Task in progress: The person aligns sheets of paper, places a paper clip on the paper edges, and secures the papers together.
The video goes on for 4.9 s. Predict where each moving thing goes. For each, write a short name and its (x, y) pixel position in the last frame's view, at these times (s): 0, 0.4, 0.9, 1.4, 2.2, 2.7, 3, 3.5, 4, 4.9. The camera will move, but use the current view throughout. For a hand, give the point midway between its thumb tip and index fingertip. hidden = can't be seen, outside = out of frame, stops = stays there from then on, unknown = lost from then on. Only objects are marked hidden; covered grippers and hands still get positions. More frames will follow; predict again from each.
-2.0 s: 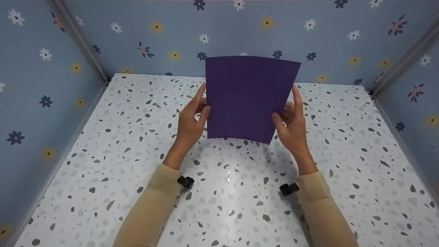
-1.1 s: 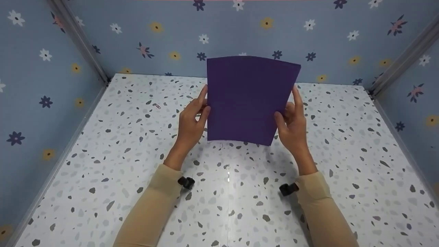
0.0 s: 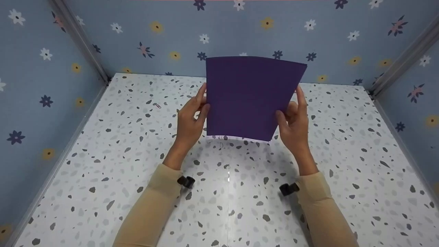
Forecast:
right hand: (283, 97) (282, 97) (283, 96) (288, 93) (289, 74) (285, 64) (277, 65) (272, 65) (261, 66) (239, 68)

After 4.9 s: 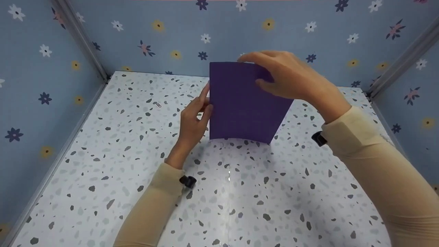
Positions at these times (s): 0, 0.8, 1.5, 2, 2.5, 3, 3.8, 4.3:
right hand: (243, 68) (227, 68) (220, 68) (220, 69) (219, 69) (218, 69) (220, 70) (223, 69)

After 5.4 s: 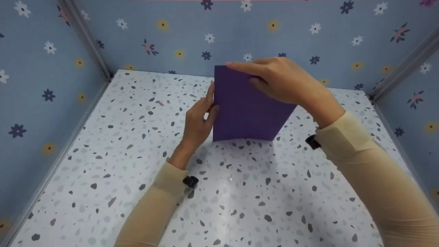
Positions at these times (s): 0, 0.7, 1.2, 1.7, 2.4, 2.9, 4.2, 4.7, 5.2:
right hand: (234, 70) (242, 71) (249, 70) (254, 70) (261, 71) (267, 70) (278, 72) (281, 73) (285, 73)

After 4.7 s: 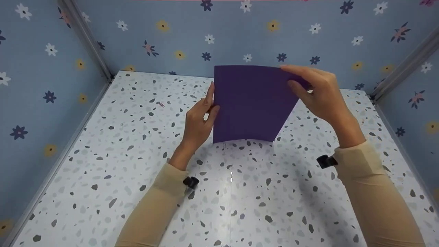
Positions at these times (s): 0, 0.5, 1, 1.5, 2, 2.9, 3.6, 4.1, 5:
right hand: (280, 74) (285, 74) (289, 75) (293, 77) (294, 77) (298, 80) (300, 83) (298, 86) (293, 93)

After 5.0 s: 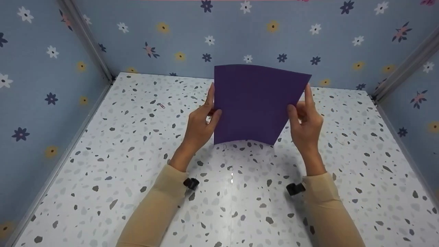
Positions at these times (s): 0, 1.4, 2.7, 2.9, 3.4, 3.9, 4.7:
right hand: (294, 93) (289, 98) (285, 100) (285, 100) (284, 101) (283, 101) (280, 102)

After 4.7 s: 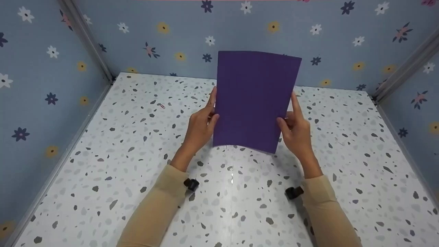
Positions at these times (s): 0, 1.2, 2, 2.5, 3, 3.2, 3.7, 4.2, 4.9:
stack of purple paper sheets: (252, 100) (249, 111) (248, 111) (248, 113) (249, 112) (250, 112) (253, 113) stops

